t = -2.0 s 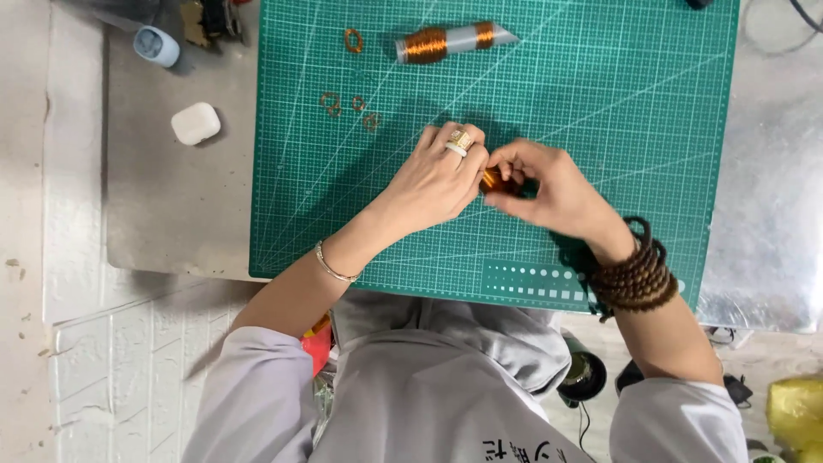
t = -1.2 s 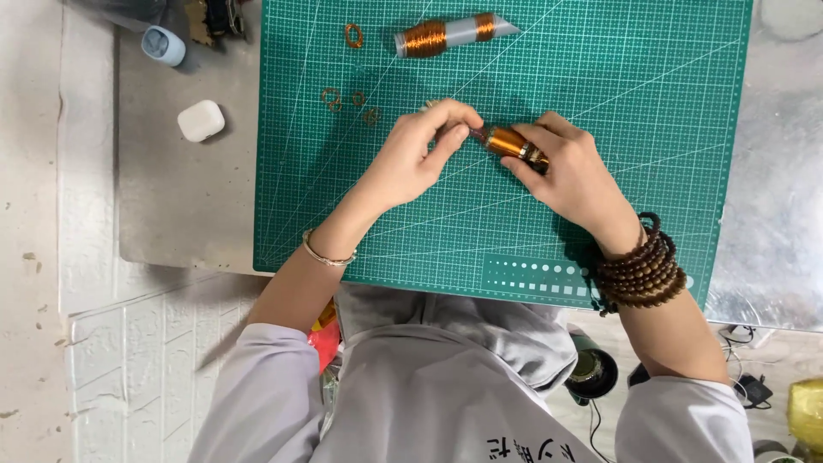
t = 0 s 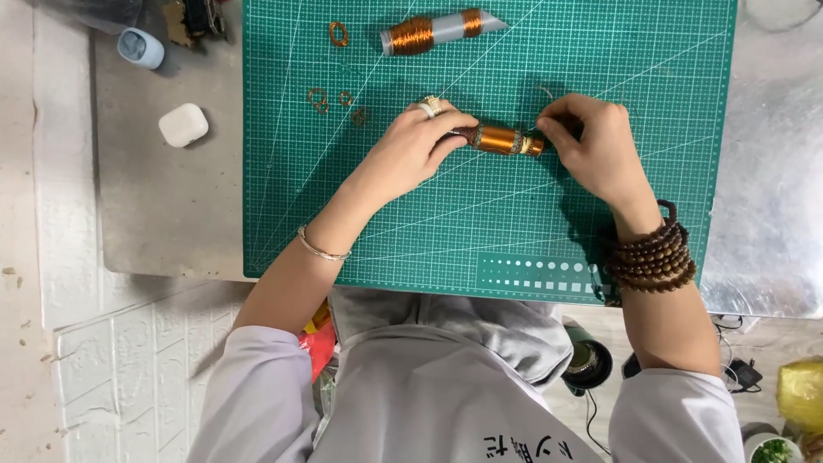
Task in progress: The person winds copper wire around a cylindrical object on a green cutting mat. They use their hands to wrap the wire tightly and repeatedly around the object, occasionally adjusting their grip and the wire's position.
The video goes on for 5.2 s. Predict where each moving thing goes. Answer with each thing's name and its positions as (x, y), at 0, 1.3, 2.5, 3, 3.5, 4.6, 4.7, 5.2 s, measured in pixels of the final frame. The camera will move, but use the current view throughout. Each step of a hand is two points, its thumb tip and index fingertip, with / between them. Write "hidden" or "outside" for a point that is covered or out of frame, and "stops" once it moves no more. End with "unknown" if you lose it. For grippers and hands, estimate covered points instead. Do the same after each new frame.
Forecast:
copper-wound motor rotor: (498, 139) (489, 160) (506, 158) (508, 159) (498, 154) stops
left hand: (461, 139)/(473, 131) (471, 181)/(473, 149) (483, 170)/(483, 157) (481, 166)/(489, 154) (476, 155)/(479, 153) (468, 160)/(475, 151) stops
right hand: (542, 121)/(541, 121) (528, 168)/(532, 167) (527, 163)/(527, 160) (528, 163)/(531, 156) (529, 158)/(531, 159) (525, 156)/(530, 171) stops

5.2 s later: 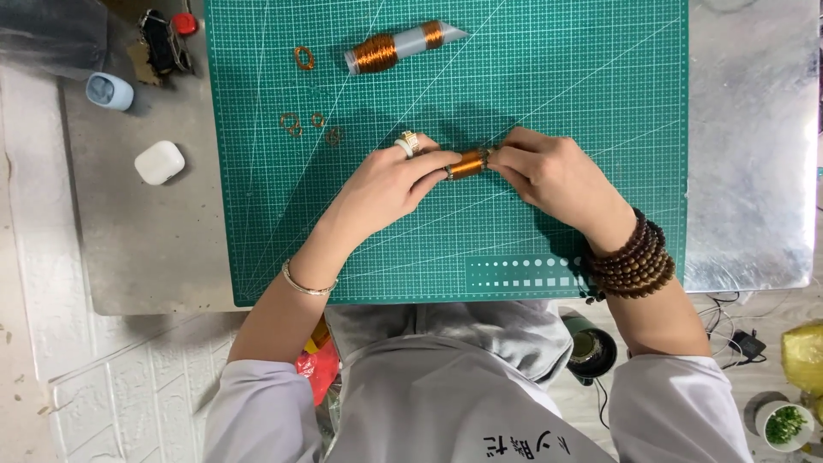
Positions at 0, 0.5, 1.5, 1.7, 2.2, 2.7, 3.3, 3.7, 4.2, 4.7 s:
left hand: (444, 174)/(454, 165) (447, 176)/(454, 170) (443, 169)/(450, 167) (437, 164)/(439, 154) (441, 159)/(439, 159) (443, 161)/(437, 161) (443, 151)/(445, 147) (443, 150)/(445, 146) stops
right hand: (497, 162)/(501, 172) (490, 158)/(499, 168) (472, 168)/(473, 148) (472, 169)/(473, 145) (470, 176)/(471, 153) (467, 182)/(474, 155) (491, 165)/(496, 169) (494, 159)/(500, 161) (494, 159)/(492, 160) (489, 161)/(497, 170)

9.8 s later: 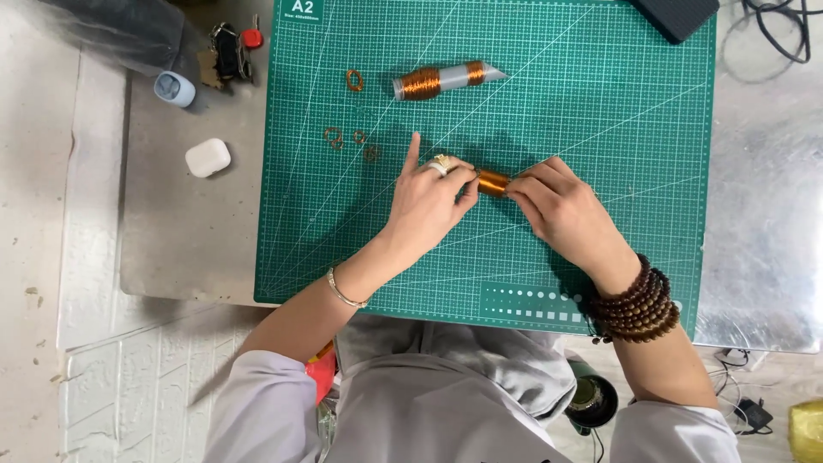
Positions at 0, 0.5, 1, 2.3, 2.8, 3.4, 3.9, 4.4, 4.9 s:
left hand: (472, 181)/(473, 180) (471, 175)/(472, 176) (477, 182)/(472, 180) (471, 184)/(478, 179) (471, 190)/(482, 183) (475, 190)/(481, 191) (489, 206)/(490, 200) (494, 204)/(498, 205) (493, 203)/(494, 207)
right hand: (509, 192)/(509, 192) (508, 196)/(507, 183) (507, 198)/(506, 183) (509, 190)/(508, 178) (519, 177)/(504, 168) (516, 175)/(507, 167) (524, 173)/(514, 160) (522, 172)/(509, 166) (523, 172)/(510, 165)

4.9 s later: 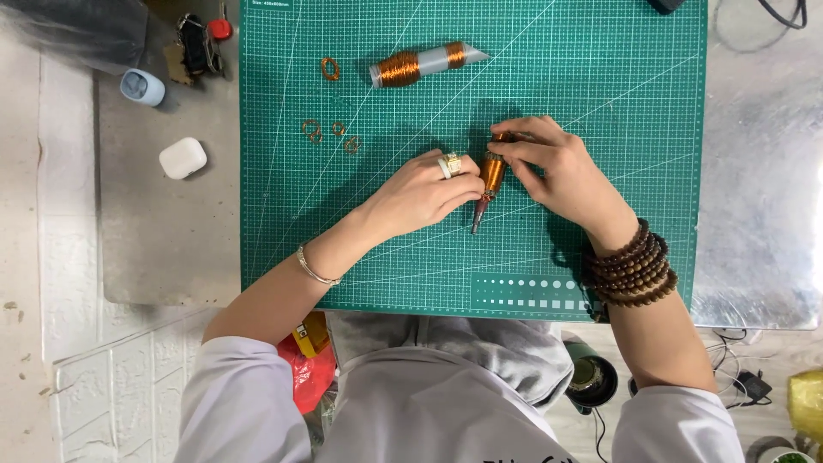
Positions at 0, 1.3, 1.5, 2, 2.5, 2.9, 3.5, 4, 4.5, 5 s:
copper-wound motor rotor: (492, 174) (506, 177) (497, 170) (483, 169) (481, 168) (479, 160) (478, 159) stops
left hand: (478, 191)/(479, 196) (477, 183)/(481, 175) (477, 181)/(481, 175) (473, 178)/(474, 180) (472, 181)/(476, 172) (482, 181)/(480, 173) (482, 183)/(481, 177) (475, 184)/(473, 183) stops
right hand: (507, 157)/(493, 151) (488, 219)/(536, 202) (492, 200)/(519, 182) (484, 197)/(502, 184) (487, 196)/(500, 176) (479, 188)/(493, 169) (480, 187)/(493, 168) (477, 185)/(494, 169) (476, 190)/(493, 166) (476, 193)/(488, 166)

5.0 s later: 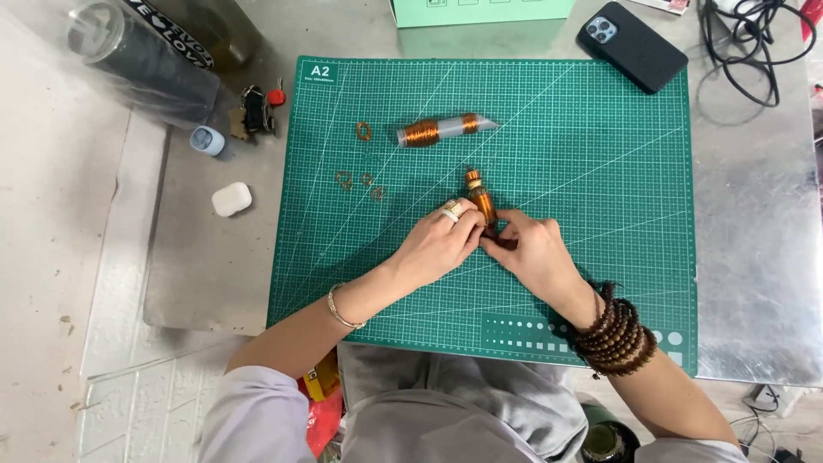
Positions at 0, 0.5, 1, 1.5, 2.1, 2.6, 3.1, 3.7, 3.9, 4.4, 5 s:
copper-wound motor rotor: (484, 205) (482, 205) (481, 204) (477, 205) (469, 201) (480, 205) (486, 214) (497, 225) (502, 233) stops
left hand: (479, 227)/(478, 226) (477, 228)/(475, 228) (475, 226)/(477, 227) (474, 224)/(474, 221) (463, 218)/(460, 221) (465, 218)/(464, 217) (462, 216)/(469, 211) (475, 235)/(484, 232) (481, 237)/(482, 238) (481, 235)/(479, 240) (484, 242)/(477, 242)
right hand: (484, 238)/(496, 215) (486, 241)/(494, 217) (488, 241)/(493, 215) (484, 244)/(487, 215) (483, 249)/(478, 216) (499, 218)/(473, 200) (480, 228)/(480, 202) (486, 246)/(482, 224) (494, 251)/(485, 231) stops

